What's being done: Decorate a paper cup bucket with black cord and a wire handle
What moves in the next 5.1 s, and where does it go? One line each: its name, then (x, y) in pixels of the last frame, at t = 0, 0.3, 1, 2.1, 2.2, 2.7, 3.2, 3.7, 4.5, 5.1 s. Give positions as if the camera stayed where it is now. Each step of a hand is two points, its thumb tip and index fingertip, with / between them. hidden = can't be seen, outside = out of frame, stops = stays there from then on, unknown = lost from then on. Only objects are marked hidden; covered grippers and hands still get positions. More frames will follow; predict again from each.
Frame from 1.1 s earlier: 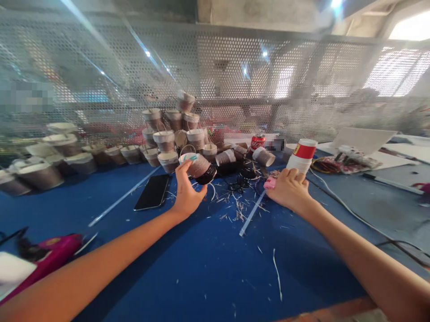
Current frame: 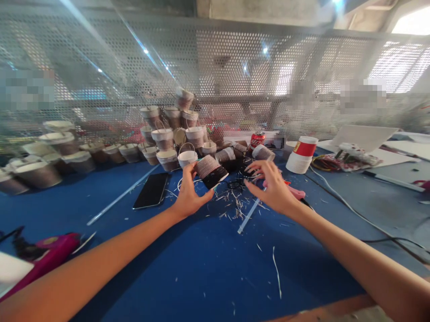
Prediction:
paper cup wrapped in grey and black cord: (212, 172) (218, 178) (223, 184) (212, 171) (210, 170) stops
pink hot glue gun: (288, 189) (288, 189) (288, 189) (283, 185) (279, 183) (273, 177) (259, 179) (256, 183) (255, 184) (259, 182)
left hand: (213, 189)/(200, 164) (217, 196)/(208, 166) (220, 201)/(214, 173) (214, 189)/(197, 164) (213, 188)/(196, 160) (211, 185)/(194, 162) stops
right hand: (251, 183)/(247, 171) (231, 201)/(231, 190) (239, 183)/(245, 196) (263, 178)/(268, 170) (269, 183)/(279, 173) (272, 181)/(283, 173) (250, 182)/(250, 192) (250, 186)/(243, 189) (248, 189)/(243, 194) (250, 184)/(252, 195)

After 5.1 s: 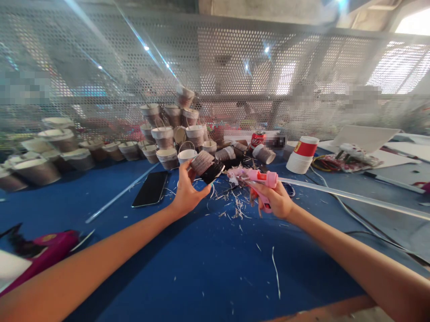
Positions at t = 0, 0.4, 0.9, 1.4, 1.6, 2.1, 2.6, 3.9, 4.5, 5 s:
paper cup wrapped in grey and black cord: (208, 167) (208, 167) (209, 168) (210, 169) (214, 172) (218, 176) (222, 181) (221, 181) (221, 180) (220, 175)
pink hot glue gun: (259, 182) (261, 177) (258, 173) (277, 184) (287, 189) stops
black cord: (236, 188) (236, 188) (236, 188) (236, 188) (239, 184) (242, 182) (244, 181) (241, 181) stops
left hand: (211, 185)/(195, 163) (212, 186)/(196, 163) (212, 187)/(195, 163) (211, 189)/(197, 161) (214, 193)/(202, 162) (216, 195)/(210, 163) (218, 200)/(216, 169) (217, 201)/(211, 174) (217, 201)/(207, 174) (218, 196)/(208, 161)
right hand: (250, 184)/(252, 194) (253, 178)/(257, 189) (252, 178)/(257, 183) (269, 179)/(272, 167) (246, 192)/(248, 183) (243, 180)/(254, 179) (244, 177)/(253, 175) (243, 183)/(246, 183) (241, 183)/(245, 181) (242, 198)/(238, 173)

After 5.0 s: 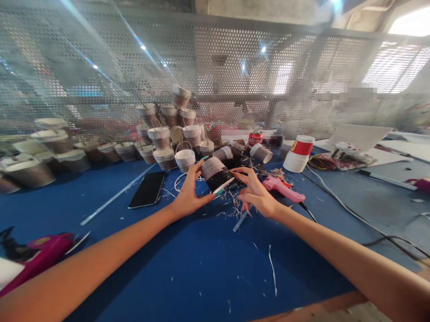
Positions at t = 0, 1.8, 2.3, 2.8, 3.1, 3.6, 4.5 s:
paper cup wrapped in grey and black cord: (217, 175) (187, 162) (184, 159) (191, 163) (203, 169) stops
pink hot glue gun: (281, 187) (273, 183) (276, 186) (270, 175) (267, 169) (255, 175) (252, 180)
left hand: (215, 195)/(204, 161) (200, 175)/(172, 155) (189, 168)/(167, 156) (198, 175)/(174, 155) (206, 184)/(194, 155) (206, 185)/(195, 159) (209, 186)/(196, 161)
right hand: (239, 198)/(235, 173) (276, 191)/(283, 177) (273, 176)/(286, 175) unknown

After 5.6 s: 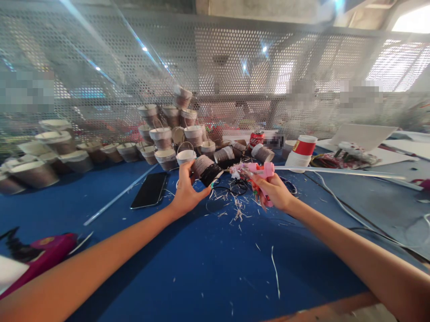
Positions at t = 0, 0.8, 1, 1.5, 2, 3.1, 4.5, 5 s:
paper cup wrapped in grey and black cord: (207, 170) (207, 170) (208, 170) (213, 172) (215, 175) (218, 180) stops
pink hot glue gun: (259, 175) (265, 169) (275, 179) (288, 186) stops
black cord: (233, 189) (233, 189) (233, 189) (233, 187) (234, 186) (243, 182) (239, 190) (239, 194)
left hand: (211, 187)/(196, 162) (210, 186)/(196, 159) (211, 186)/(197, 158) (214, 189)/(201, 159) (217, 192)/(206, 161) (218, 197)/(213, 167) (217, 203)/(207, 174) (216, 203)/(205, 172)
right hand: (249, 175)/(255, 188) (264, 177)/(270, 174) (273, 179)/(281, 172) (240, 189)/(243, 182) (238, 182)/(238, 189) (248, 171)/(249, 187) (238, 178)/(245, 195) (236, 181)/(238, 199)

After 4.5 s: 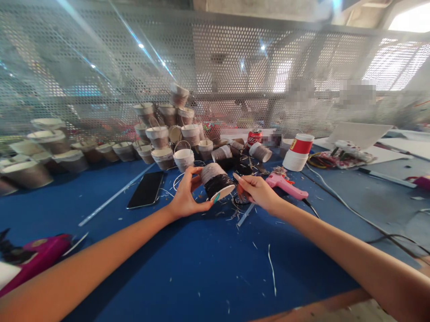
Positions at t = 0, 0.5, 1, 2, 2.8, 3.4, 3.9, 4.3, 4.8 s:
paper cup wrapped in grey and black cord: (217, 182) (217, 182) (217, 182) (226, 184) (204, 168) (196, 164) (201, 167) (201, 168) (204, 170)
pink hot glue gun: (284, 185) (284, 185) (284, 185) (284, 185) (284, 185) (278, 181) (268, 157) (252, 178) (247, 184)
black cord: (236, 190) (236, 193) (239, 197) (237, 202) (229, 196) (225, 197) stops
left hand: (214, 202)/(204, 173) (213, 202)/(202, 171) (212, 200)/(205, 164) (218, 204)/(217, 169) (204, 184)/(197, 158) (201, 181)/(181, 156) (204, 183)/(189, 156) (205, 183)/(193, 157) (208, 184)/(196, 159)
right hand: (235, 178)/(242, 195) (233, 180)/(235, 198) (227, 205)/(225, 168) (236, 197)/(229, 168) (244, 194)/(236, 191) (281, 197)/(285, 181) (263, 162)/(266, 165) (244, 178)/(238, 179) (237, 185)/(238, 193)

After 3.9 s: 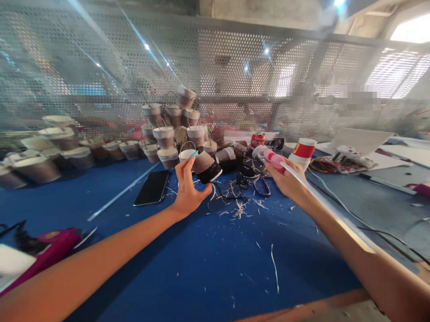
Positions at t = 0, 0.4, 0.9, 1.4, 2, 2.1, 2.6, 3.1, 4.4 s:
paper cup wrapped in grey and black cord: (207, 167) (207, 168) (210, 170) (209, 170) (209, 168) (209, 168) (209, 168) (213, 169) (220, 180)
pink hot glue gun: (271, 159) (256, 179) (251, 185) (254, 183) (258, 177) (259, 177) (268, 172) (282, 190) (282, 190)
black cord: (231, 197) (231, 197) (231, 197) (231, 197) (231, 197) (231, 197) (231, 197) (231, 197) (239, 188)
left hand: (208, 182)/(196, 157) (209, 182)/(199, 158) (212, 184)/(202, 159) (211, 184)/(200, 158) (211, 183)/(200, 158) (211, 183)/(200, 157) (210, 183)/(198, 157) (213, 185)/(200, 158) (218, 195)/(215, 164)
right hand: (267, 165)/(269, 168) (249, 179)/(242, 180) (241, 186)/(241, 193) (244, 183)/(248, 196) (250, 176)/(258, 193) (250, 175)/(258, 192) (271, 179)/(278, 173) (248, 199)/(241, 180) (239, 182)/(243, 194)

